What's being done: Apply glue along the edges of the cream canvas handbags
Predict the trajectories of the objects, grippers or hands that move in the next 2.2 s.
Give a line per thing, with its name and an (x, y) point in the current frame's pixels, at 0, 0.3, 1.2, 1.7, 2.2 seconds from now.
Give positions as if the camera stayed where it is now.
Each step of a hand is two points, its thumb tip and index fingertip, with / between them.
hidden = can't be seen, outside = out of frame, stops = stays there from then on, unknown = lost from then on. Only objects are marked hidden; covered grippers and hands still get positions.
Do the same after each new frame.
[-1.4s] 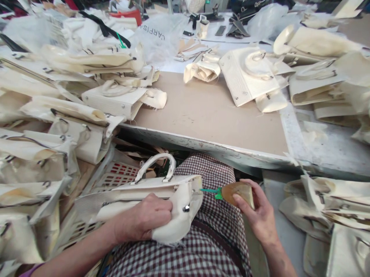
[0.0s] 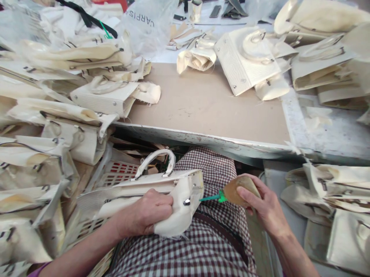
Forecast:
amber glue bottle with green nozzle: (239, 191) (241, 194) (242, 205) (242, 196) (241, 196)
right hand: (238, 187)/(238, 180) (242, 190)/(242, 183) (242, 199)/(238, 192) (241, 191)/(242, 185) (241, 191)/(241, 186)

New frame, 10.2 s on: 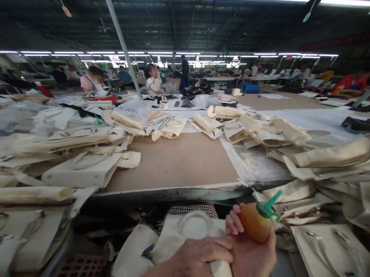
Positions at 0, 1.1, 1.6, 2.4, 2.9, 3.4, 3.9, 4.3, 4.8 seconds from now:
amber glue bottle with green nozzle: (256, 220) (270, 247) (258, 245) (260, 270) (261, 271) (263, 266) (255, 250) (257, 253) (263, 265)
left hand: outside/(234, 258) (205, 209)/(203, 210) stops
right hand: (269, 220)/(244, 209) (270, 244)/(271, 223) (256, 244)/(258, 227) outside/(258, 248) outside/(258, 249) (263, 272)/(260, 246) (255, 256)/(257, 234) (258, 261)/(257, 235) (265, 266)/(260, 245)

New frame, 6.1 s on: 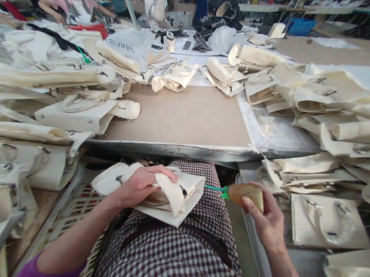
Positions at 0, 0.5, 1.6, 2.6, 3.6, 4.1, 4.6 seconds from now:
amber glue bottle with green nozzle: (245, 196) (240, 187) (234, 188) (235, 196) (239, 200) (236, 203) (235, 216)
left hand: (166, 187)/(173, 189) (165, 184)/(172, 187) (165, 187)/(174, 191) (169, 194)/(177, 199) (165, 194)/(175, 195) (164, 197)/(175, 195) (168, 198)/(177, 197)
right hand: (244, 197)/(251, 185) (237, 188)/(246, 177) (233, 191)/(238, 180) (234, 197)/(240, 187) (237, 197)/(242, 190) (235, 204)/(242, 193) (233, 213)/(236, 202)

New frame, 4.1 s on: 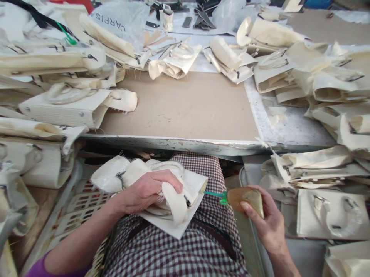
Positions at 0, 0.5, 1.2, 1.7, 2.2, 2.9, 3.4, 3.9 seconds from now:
amber glue bottle with green nozzle: (244, 201) (243, 215) (244, 239) (244, 225) (246, 215) (242, 201) (245, 203) (242, 218)
left hand: (169, 202)/(180, 197) (174, 201)/(182, 199) (171, 206)/(181, 201) (174, 203)/(182, 198) (176, 201)/(182, 200) (178, 199)/(185, 199) (181, 199)/(186, 199) (180, 201)/(187, 200)
right hand: (244, 203)/(250, 191) (242, 213)/(243, 200) (245, 238)/(245, 216) (246, 222)/(248, 207) (246, 213)/(250, 203) (242, 199)/(247, 192) (245, 199)/(248, 193) (244, 213)/(243, 203)

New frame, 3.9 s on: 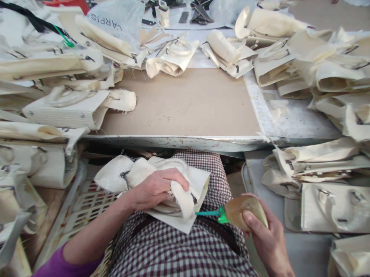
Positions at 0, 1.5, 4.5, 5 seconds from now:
cream canvas handbag: (166, 191) (187, 197) hidden (175, 183)
left hand: (180, 197)/(188, 196) (136, 158)/(140, 163) unknown

